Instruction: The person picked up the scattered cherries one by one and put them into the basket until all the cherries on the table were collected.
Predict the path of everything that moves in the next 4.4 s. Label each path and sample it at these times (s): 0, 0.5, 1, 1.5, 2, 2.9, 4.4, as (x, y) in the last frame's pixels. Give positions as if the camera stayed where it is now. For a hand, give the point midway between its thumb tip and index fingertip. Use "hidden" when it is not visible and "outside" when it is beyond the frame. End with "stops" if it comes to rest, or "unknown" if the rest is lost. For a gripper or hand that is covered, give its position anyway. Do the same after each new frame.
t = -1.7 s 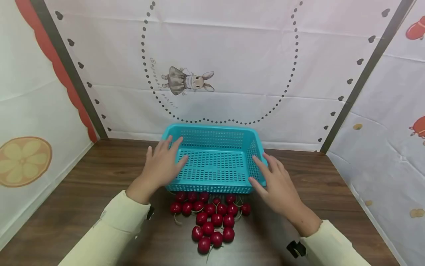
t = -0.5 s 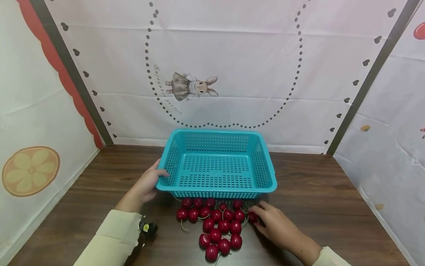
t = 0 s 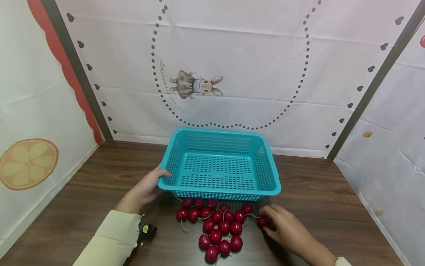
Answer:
dark red cherry: (264, 221) (273, 219) (257, 179) (254, 186) (254, 190) stops
left hand: (163, 165) (170, 168) (172, 168) (171, 170) stops
right hand: (252, 221) (258, 218) (245, 182) (241, 188) (242, 192) (226, 226) (224, 245)

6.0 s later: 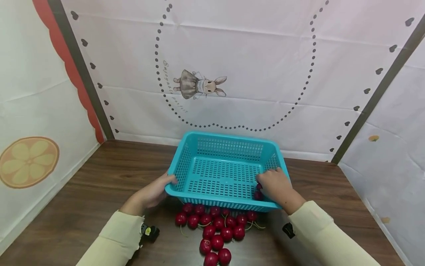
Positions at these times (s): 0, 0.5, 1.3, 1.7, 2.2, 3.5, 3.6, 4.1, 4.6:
dark red cherry: (224, 256) (224, 256) (224, 256) (225, 256) (224, 257) (228, 247) (230, 235) (250, 183) (253, 190)
right hand: (251, 185) (249, 184) (214, 247) (215, 254) (210, 260) (213, 245) (218, 231) (236, 184) (241, 189)

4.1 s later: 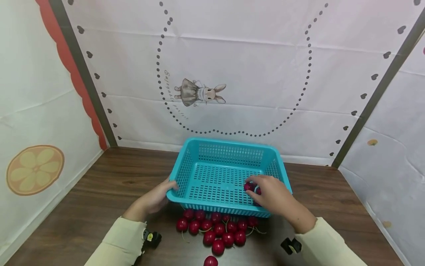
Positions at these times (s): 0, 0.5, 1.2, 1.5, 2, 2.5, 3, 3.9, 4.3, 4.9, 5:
dark red cherry: (250, 188) (253, 194) (252, 194) (252, 199) stops
dark red cherry: (212, 265) (212, 265) (212, 265) (212, 265) (212, 265) (212, 265) outside outside outside outside outside
right hand: (236, 188) (241, 194) (241, 194) (238, 184) (225, 193) (183, 263) outside outside outside outside outside

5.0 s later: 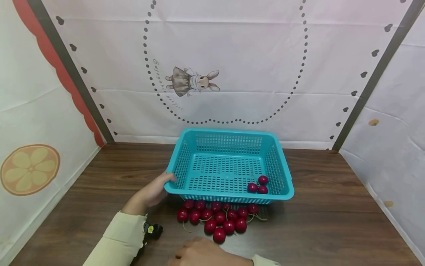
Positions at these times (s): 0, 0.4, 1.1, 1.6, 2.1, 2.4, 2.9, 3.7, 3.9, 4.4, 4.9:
dark red cherry: (178, 262) (187, 261) (249, 177) (257, 172) (256, 177) (255, 179) (256, 179) (253, 182) stops
right hand: outside (175, 261) (236, 180) (245, 175) (245, 179) (245, 181) (245, 181) (243, 181) (242, 176) (242, 159) (207, 210)

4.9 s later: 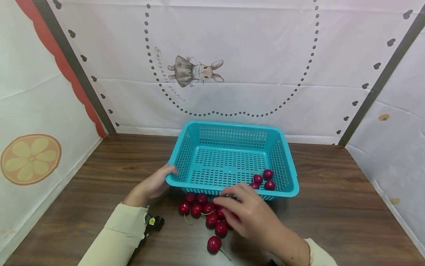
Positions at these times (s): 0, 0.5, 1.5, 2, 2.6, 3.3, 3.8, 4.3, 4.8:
dark red cherry: (214, 244) hidden hidden hidden hidden (231, 211) (259, 172) (263, 169) (260, 173)
right hand: (209, 205) (197, 251) (201, 258) (203, 258) (203, 254) (215, 209) (241, 174) (245, 170) (244, 175)

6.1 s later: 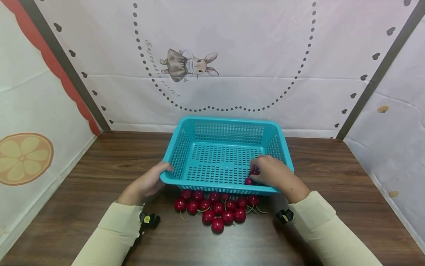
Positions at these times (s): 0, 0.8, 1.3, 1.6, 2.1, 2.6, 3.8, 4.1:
dark red cherry: (254, 170) hidden hidden (258, 183) stops
dark red cherry: (253, 200) (253, 200) (253, 200) (253, 200) (251, 201) (251, 203) (261, 208) (264, 214)
right hand: (241, 175) (247, 154) (244, 191) (246, 204) (246, 203) (243, 204) (251, 210) (252, 215)

